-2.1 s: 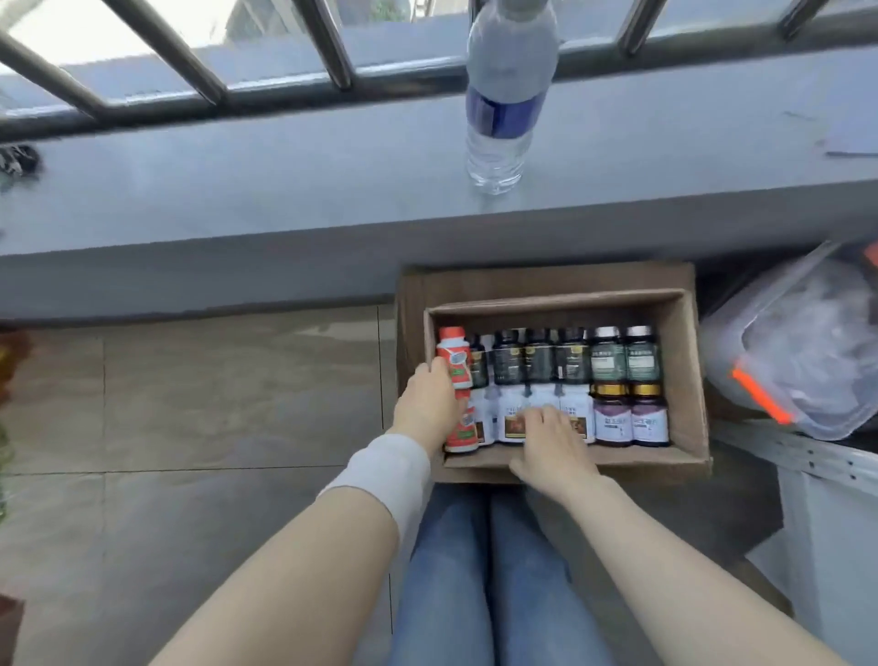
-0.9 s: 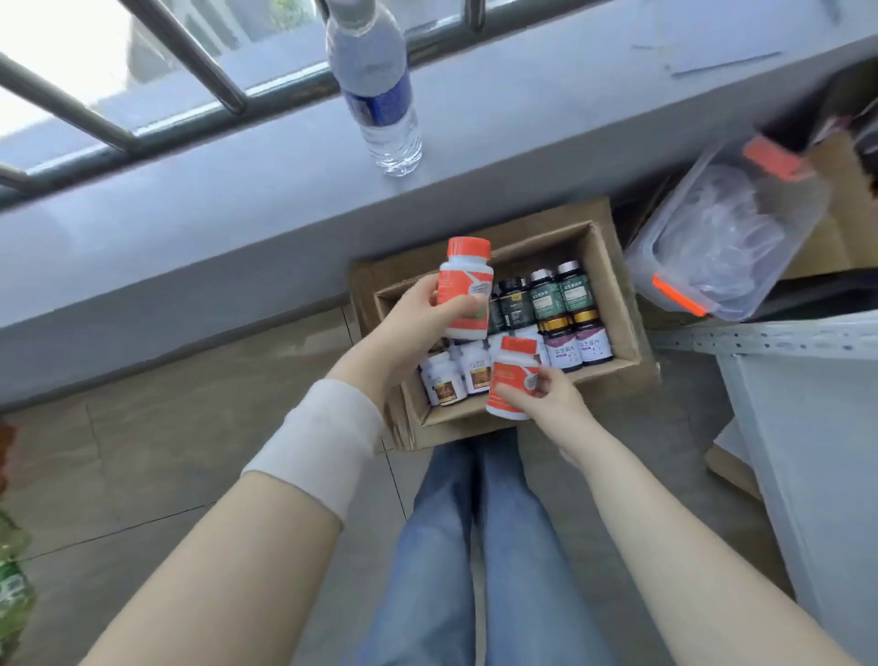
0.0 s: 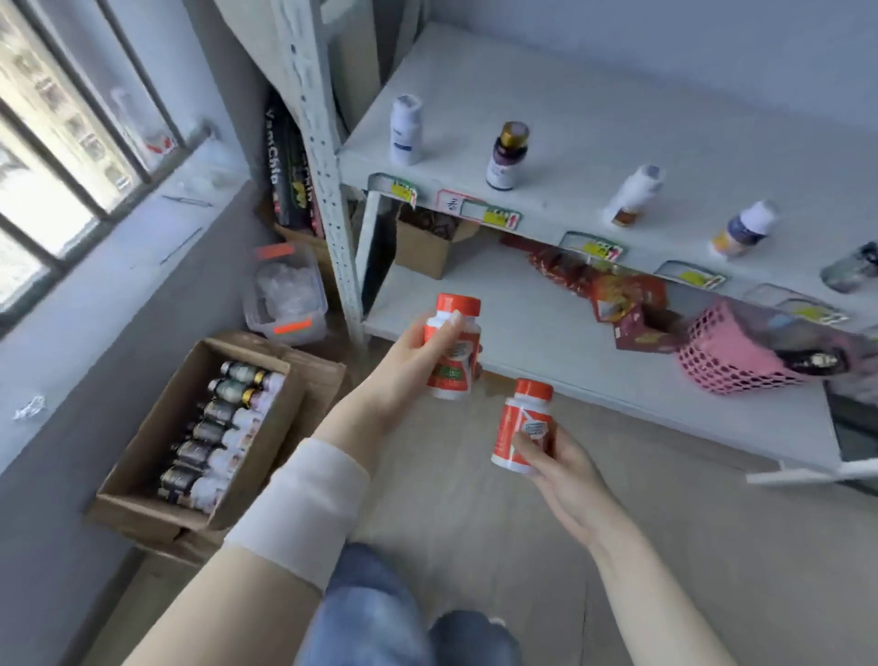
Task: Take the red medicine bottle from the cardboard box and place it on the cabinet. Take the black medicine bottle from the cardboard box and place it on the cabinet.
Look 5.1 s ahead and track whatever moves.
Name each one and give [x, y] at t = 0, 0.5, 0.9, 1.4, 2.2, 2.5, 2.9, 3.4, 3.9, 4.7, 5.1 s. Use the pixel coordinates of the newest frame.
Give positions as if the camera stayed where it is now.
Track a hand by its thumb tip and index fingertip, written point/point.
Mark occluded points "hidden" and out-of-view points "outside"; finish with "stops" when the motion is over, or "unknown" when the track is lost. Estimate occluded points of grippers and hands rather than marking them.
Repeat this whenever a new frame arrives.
red medicine bottle: [451, 346] outside outside outside outside outside outside hidden hidden hidden hidden
red medicine bottle: [523, 427] outside outside outside outside outside outside outside hidden hidden hidden
left hand: [465, 317]/[473, 324] outside outside outside outside outside outside outside outside/[875, 178] [330, 502]/[275, 496] [249, 483]/[200, 482]
right hand: [508, 443]/[504, 415] outside outside outside outside outside outside outside outside [406, 370]/[367, 330] [293, 397]/[262, 370]

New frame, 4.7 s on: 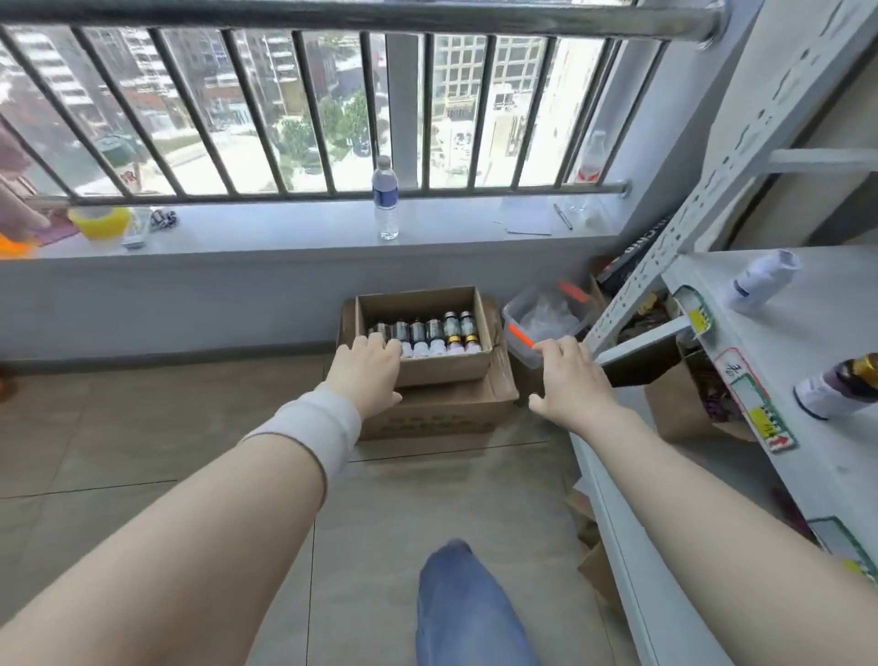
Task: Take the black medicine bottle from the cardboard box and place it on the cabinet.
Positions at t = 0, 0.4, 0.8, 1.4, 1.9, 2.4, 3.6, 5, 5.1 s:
black medicine bottle: hidden [418, 330] [418, 330] [418, 330] [418, 330] [413, 318] [642, 470] hidden hidden
black medicine bottle: hidden [433, 328] [433, 328] [433, 328] [433, 328] [431, 315] [738, 611] hidden hidden
left hand: [400, 391]/[390, 353] [392, 348]/[381, 322] [395, 318]/[388, 303] [416, 318]/[412, 310] [420, 319]/[412, 313] [417, 310]/[410, 306] [692, 464]/[684, 468] unknown
right hand: [527, 395]/[539, 347] [461, 341]/[468, 313] [431, 320]/[442, 303] [427, 329]/[441, 314] [424, 335]/[440, 318] [427, 321]/[434, 305] [733, 585]/[718, 578] unknown

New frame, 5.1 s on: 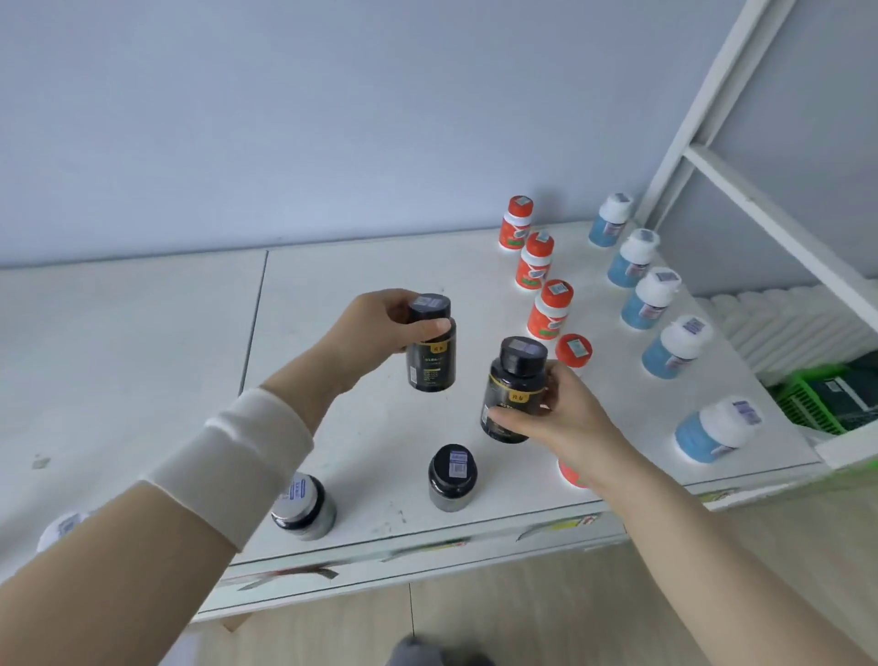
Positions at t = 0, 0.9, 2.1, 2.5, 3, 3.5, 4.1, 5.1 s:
black medicine bottle: [431, 342] [433, 231] stops
black medicine bottle: [514, 390] [444, 274] [437, 277] stops
left hand: [444, 326]/[442, 310] [445, 227]/[438, 212] [312, 314]/[297, 242] outside unknown
right hand: [485, 411]/[507, 371] [429, 293]/[449, 268] [411, 322]/[412, 244] [56, 502]/[5, 395] outside outside outside outside

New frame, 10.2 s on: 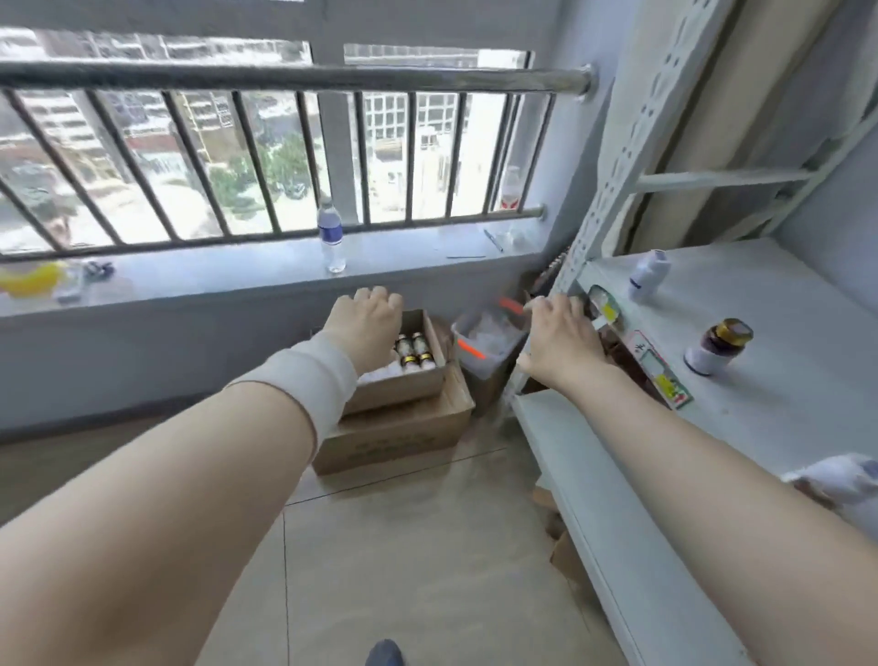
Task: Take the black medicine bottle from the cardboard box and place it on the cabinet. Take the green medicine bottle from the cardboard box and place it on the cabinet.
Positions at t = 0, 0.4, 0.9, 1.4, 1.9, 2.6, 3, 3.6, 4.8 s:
green medicine bottle: hidden [404, 344] [404, 344] [405, 349] [377, 348] [359, 325] [396, 276] [579, 346] outside
green medicine bottle: hidden [419, 343] [419, 343] [419, 343] [418, 342] [402, 323] [443, 295] [635, 423] outside
left hand: [395, 345]/[388, 303] [347, 325]/[341, 309] [384, 330]/[373, 322] [410, 343]/[393, 348] [378, 342]/[367, 348] [362, 321]/[358, 326] [402, 270]/[408, 280] [606, 338]/[605, 353] outside
right hand: [521, 351]/[530, 306] [436, 320]/[442, 295] [423, 324]/[421, 313] [410, 349]/[416, 340] [416, 348]/[430, 340] [393, 323]/[402, 324] [431, 300]/[439, 293] [614, 419]/[626, 412] outside

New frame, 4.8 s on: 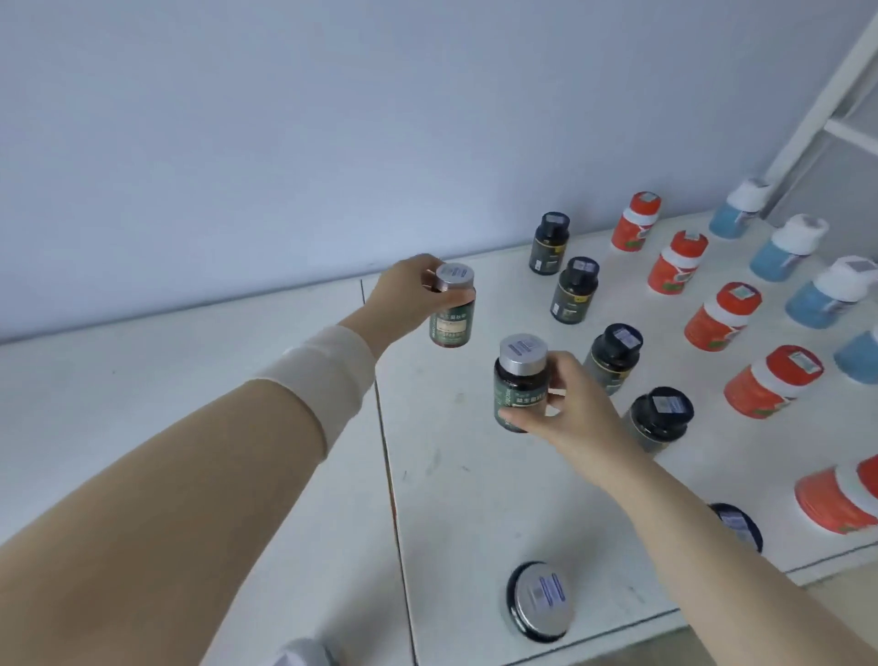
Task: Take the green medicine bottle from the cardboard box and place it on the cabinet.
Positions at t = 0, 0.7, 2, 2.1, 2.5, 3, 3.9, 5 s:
green medicine bottle: [451, 305] [449, 258] [395, 372] [395, 372] hidden hidden hidden hidden
green medicine bottle: [521, 383] [470, 308] [431, 413] [431, 413] hidden hidden hidden hidden
left hand: [471, 289]/[456, 278] [463, 261]/[446, 248] outside outside unknown
right hand: [498, 412]/[519, 364] [456, 333]/[472, 298] outside/[36, 522] outside unknown

